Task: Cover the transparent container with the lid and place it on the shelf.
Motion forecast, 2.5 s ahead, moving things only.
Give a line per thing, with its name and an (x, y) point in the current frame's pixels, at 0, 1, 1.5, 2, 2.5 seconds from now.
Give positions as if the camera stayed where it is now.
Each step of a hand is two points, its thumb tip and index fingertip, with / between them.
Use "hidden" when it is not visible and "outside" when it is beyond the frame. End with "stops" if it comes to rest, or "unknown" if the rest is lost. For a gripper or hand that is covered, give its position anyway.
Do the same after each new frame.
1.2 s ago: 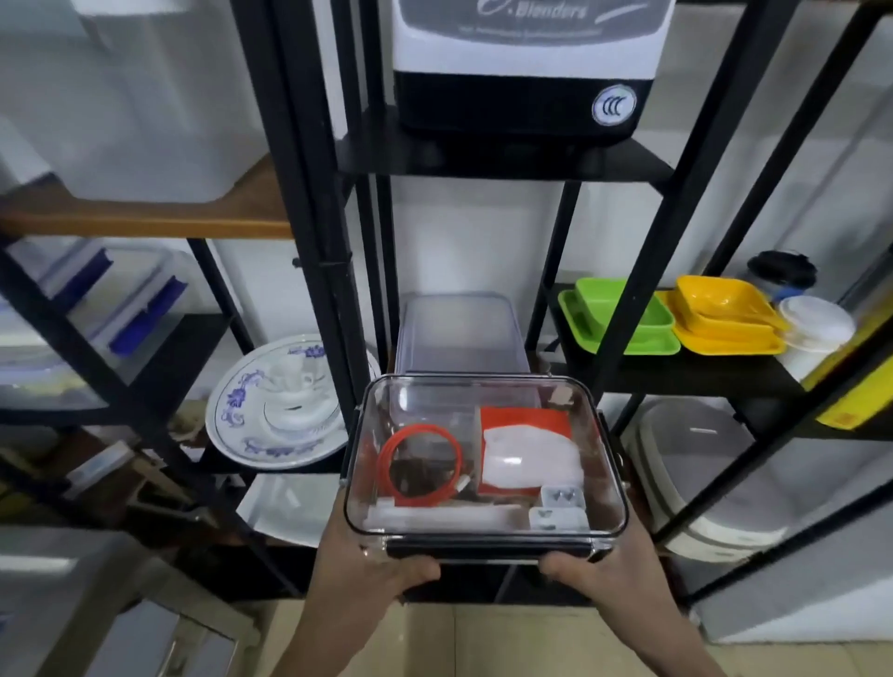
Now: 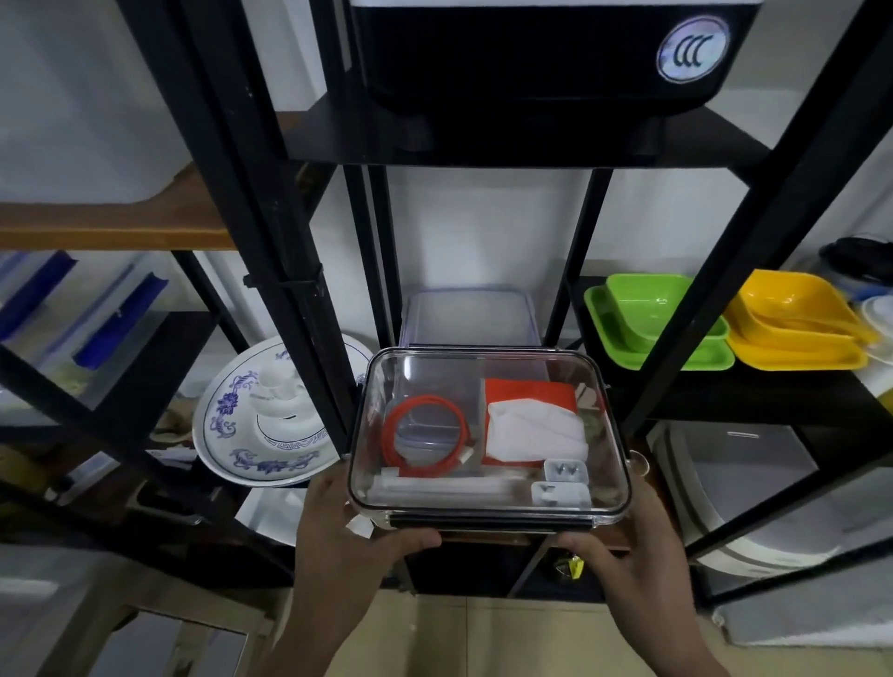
transparent container with black-rimmed lid: (488, 441) (485, 394) (482, 366) (480, 355) (482, 355)
left hand: (442, 554)/(393, 464) (402, 480)/(373, 441) (414, 461)/(387, 411) (426, 460)/(388, 391) (427, 463)/(388, 397)
right hand: (552, 534)/(582, 464) (569, 489)/(598, 467) (593, 452)/(590, 404) (582, 443)/(577, 388) (580, 440)/(571, 393)

